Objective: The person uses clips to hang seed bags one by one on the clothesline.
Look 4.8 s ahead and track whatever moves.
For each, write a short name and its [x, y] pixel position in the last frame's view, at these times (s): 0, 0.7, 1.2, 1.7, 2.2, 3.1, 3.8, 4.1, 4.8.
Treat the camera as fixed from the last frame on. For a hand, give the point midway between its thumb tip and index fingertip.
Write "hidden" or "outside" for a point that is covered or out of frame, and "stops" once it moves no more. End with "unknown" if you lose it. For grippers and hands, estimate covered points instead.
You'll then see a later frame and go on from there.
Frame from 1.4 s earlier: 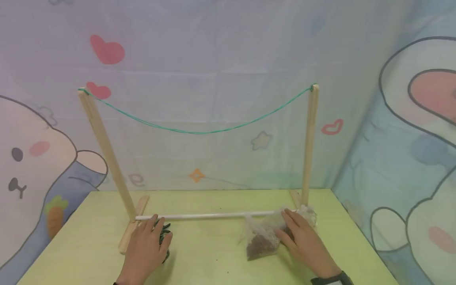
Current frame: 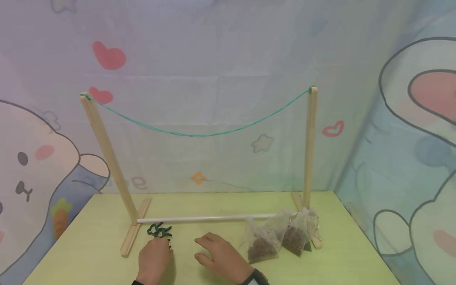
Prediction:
dark green plastic clip: hidden hidden [185, 248] [212, 234] [220, 236] [219, 231] [208, 223] [208, 224] [205, 225]
mesh bag of dark brown seeds: [262, 244] [262, 244] [262, 244] [262, 244] [262, 244] [262, 244] [256, 245] [255, 245] [253, 252]
left hand: [179, 244] [179, 247] [193, 238] [219, 224] [228, 225] [225, 221] [218, 215] [217, 216] [213, 214]
right hand: [204, 239] [206, 239] [214, 230] [225, 223] [224, 226] [228, 224] [260, 217] [259, 219] [256, 226]

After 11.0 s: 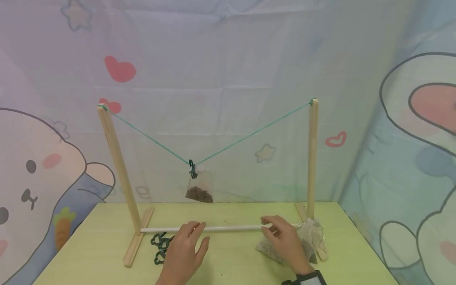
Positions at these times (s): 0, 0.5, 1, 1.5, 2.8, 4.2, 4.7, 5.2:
dark green plastic clip: [160, 257] [164, 256] [167, 255] [171, 254] [211, 237] [219, 236] [216, 234] [215, 234]
left hand: [216, 223] [190, 225] [182, 238] [181, 248] [217, 229] [225, 226] stops
right hand: [265, 216] [238, 227] [223, 234] [222, 237] [226, 231] [234, 228] [276, 215] [284, 218]

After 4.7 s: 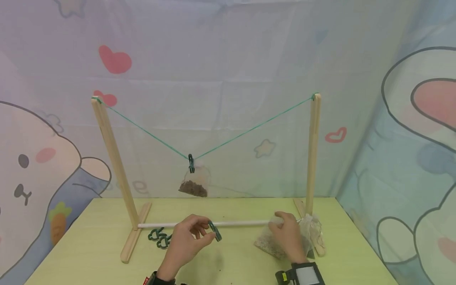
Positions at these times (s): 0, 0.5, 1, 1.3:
right hand: [275, 212] [283, 214] [271, 218] [265, 217]

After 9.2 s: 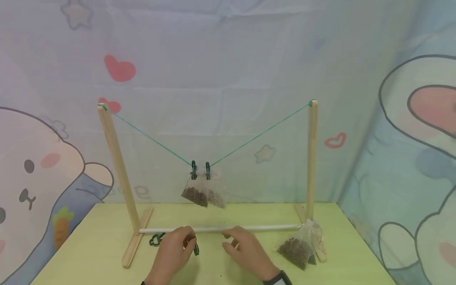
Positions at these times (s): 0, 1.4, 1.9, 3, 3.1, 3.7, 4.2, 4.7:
dark green plastic clip: [196, 247] [224, 238] [219, 241] [215, 240] [215, 240] [218, 240] [225, 223] [225, 186]
mesh bag of dark brown seeds: [297, 248] [297, 248] [297, 248] [296, 248] [296, 248] [294, 248] [286, 246] [267, 222]
left hand: [205, 233] [229, 228] [227, 230] [220, 222] [220, 222] [224, 223] [231, 209] [231, 178]
right hand: [227, 230] [229, 232] [233, 233] [307, 219] [309, 220] [302, 228] [290, 224] [271, 203]

